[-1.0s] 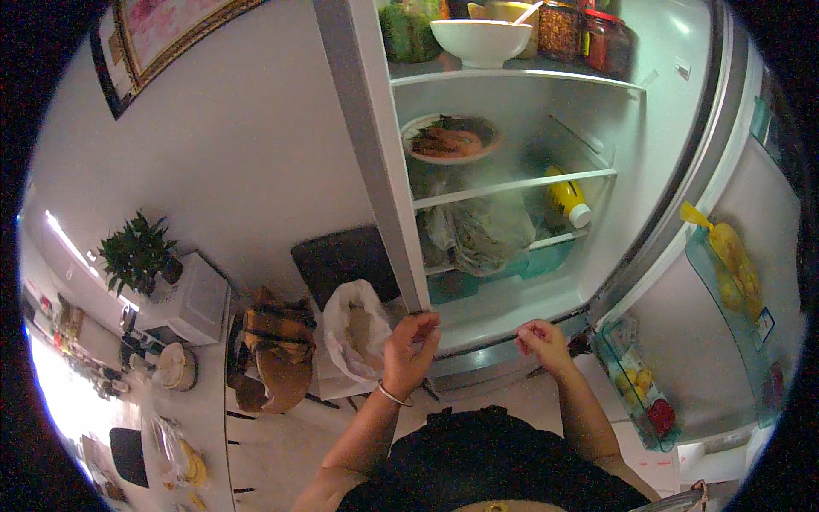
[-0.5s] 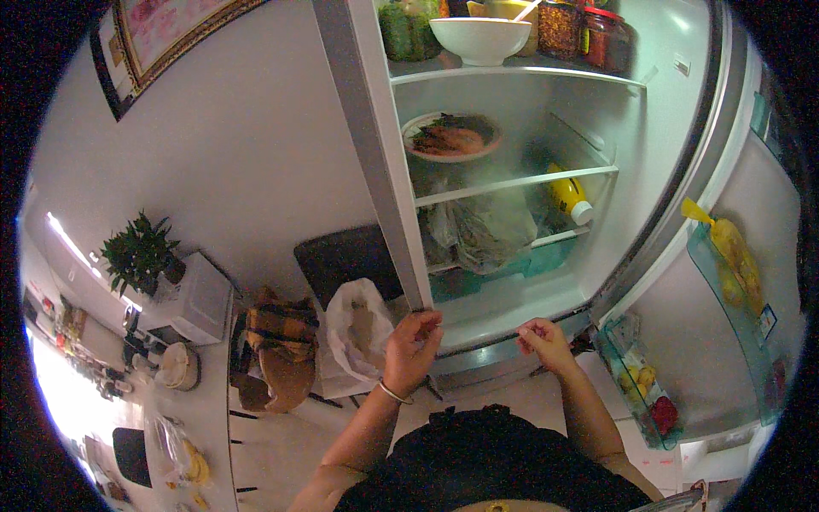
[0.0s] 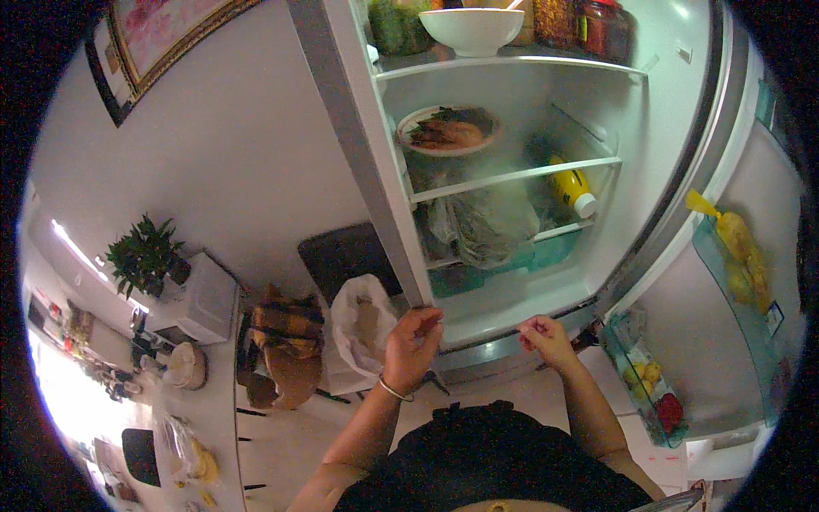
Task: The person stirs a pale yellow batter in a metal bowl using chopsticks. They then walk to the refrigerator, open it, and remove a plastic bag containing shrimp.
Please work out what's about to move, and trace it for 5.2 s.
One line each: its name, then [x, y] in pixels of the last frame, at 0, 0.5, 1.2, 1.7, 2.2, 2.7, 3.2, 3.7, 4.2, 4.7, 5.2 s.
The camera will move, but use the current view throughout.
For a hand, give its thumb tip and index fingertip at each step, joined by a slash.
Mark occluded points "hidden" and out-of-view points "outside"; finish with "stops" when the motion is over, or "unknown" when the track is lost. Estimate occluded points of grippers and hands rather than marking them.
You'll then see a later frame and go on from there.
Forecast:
clear plastic bag of green vegetables: [479, 223] [486, 217] [503, 211] [508, 205] [502, 209] [499, 211] [499, 216] [499, 216] [505, 209] [503, 212] [493, 213]
left hand: [439, 328]/[437, 314] [475, 327]/[470, 293] [484, 277]/[478, 247] [493, 203]/[485, 194] [475, 203]/[472, 202] [486, 216]/[482, 215] [487, 212]/[483, 210] [481, 210]/[481, 208] [482, 207]/[482, 206] [473, 206]/[474, 206] [468, 230]/[454, 216]
right hand: [522, 328]/[522, 328] [482, 251]/[513, 197] [570, 210]/[565, 190] [520, 209]/[510, 190] [523, 208]/[527, 199] [505, 214]/[505, 209] [514, 213]/[517, 208] [509, 222]/[515, 212] [507, 235]/[512, 241] [517, 216]/[512, 201] [535, 210]/[533, 196]

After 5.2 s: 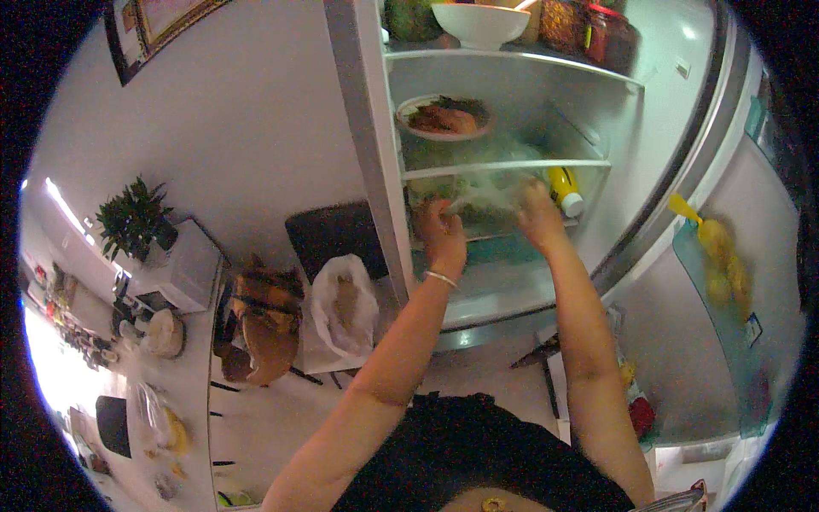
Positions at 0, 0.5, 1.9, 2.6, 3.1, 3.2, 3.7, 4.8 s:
bunch of cooked shrimp: [443, 120] [443, 120] [472, 281] [465, 267] [476, 287] [472, 288] [460, 294] [457, 247]
left hand: [452, 216]/[440, 202] [480, 290]/[481, 268] [471, 291]/[471, 278] [464, 272]/[471, 253] [482, 292]/[484, 280] [478, 295]/[479, 281] [472, 295]/[474, 285] [462, 244]/[469, 223]
right hand: [520, 203]/[520, 190] [439, 117]/[461, 109] [437, 114]/[448, 112] [496, 223]/[495, 220] [441, 124]/[450, 117] [429, 124]/[443, 117] [417, 127]/[430, 121] [504, 163]/[497, 160]

